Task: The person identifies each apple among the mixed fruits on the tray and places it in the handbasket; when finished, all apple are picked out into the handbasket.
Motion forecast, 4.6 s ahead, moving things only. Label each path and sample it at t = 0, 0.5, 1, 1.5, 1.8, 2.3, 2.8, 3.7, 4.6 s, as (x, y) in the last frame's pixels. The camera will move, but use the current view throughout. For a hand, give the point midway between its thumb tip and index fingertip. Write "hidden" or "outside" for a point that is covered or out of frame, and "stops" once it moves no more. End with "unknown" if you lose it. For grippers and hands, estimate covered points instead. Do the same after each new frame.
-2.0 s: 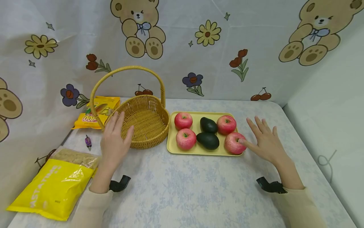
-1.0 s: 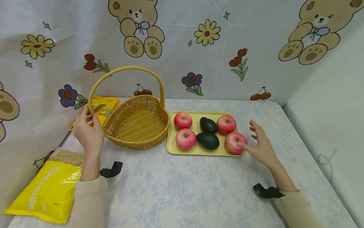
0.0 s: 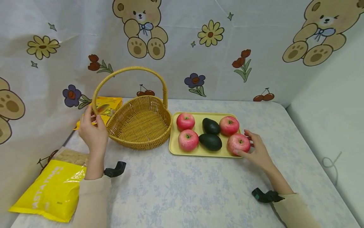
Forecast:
red apple: (238, 145) (239, 145) (239, 144) (228, 130) (201, 121) (156, 117) (138, 117) (129, 120) (129, 123)
right hand: (243, 141) (241, 143) (242, 142) (230, 130) (202, 120) (156, 116) (140, 117) (132, 121) (131, 124)

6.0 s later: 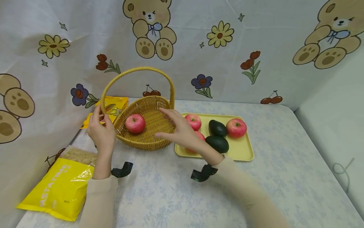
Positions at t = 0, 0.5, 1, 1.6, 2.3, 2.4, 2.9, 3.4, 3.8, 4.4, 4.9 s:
red apple: (236, 128) (236, 128) (236, 128) (236, 128) (236, 128) (236, 128) (236, 128) (238, 128) (239, 126) (229, 118) (186, 119)
right hand: (159, 121) (218, 117) (247, 114) (247, 118) (244, 123) (243, 124) (241, 126) (241, 126) (242, 125) (233, 118) (188, 119)

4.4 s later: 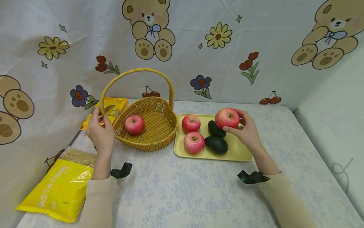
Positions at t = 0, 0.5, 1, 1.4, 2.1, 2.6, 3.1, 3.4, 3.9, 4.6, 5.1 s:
red apple: (227, 118) (184, 119) (154, 125) (143, 130) (139, 133) stops
right hand: (231, 118) (187, 120) (157, 125) (146, 130) (142, 133) (142, 133) (141, 130) (141, 128) (174, 127) (209, 124) (204, 128)

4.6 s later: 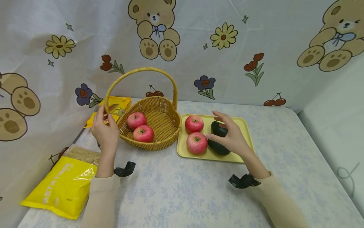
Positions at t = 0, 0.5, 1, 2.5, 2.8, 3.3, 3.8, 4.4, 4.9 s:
red apple: (197, 143) (197, 143) (197, 143) (197, 143) (197, 143) (198, 140) (200, 133) (176, 117) (160, 114)
right hand: (213, 125) (208, 128) (203, 135) (198, 142) (198, 142) (200, 140) (201, 133) (178, 115) (161, 112)

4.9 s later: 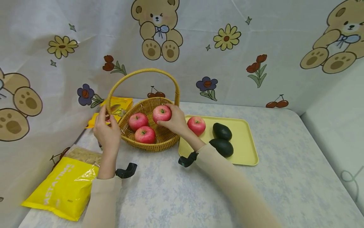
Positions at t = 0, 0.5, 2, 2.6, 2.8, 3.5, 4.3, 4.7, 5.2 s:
red apple: (162, 115) (157, 113) stops
right hand: (163, 113) (158, 111) (159, 111) (164, 111) (174, 111) (203, 107) (200, 116) (199, 120) (198, 122)

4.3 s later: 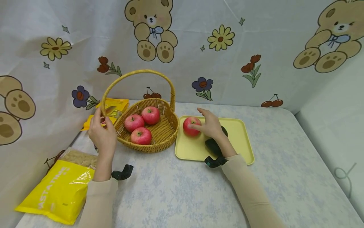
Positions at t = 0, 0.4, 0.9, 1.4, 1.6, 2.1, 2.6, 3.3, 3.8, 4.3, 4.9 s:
red apple: (192, 127) (192, 127) (192, 127) (192, 126) (192, 126) (191, 127) (191, 123) (197, 114) (179, 113) (160, 119) (155, 123)
right hand: (196, 117) (194, 120) (194, 122) (194, 123) (194, 124) (193, 125) (194, 122) (199, 111) (183, 111) (163, 117) (159, 122)

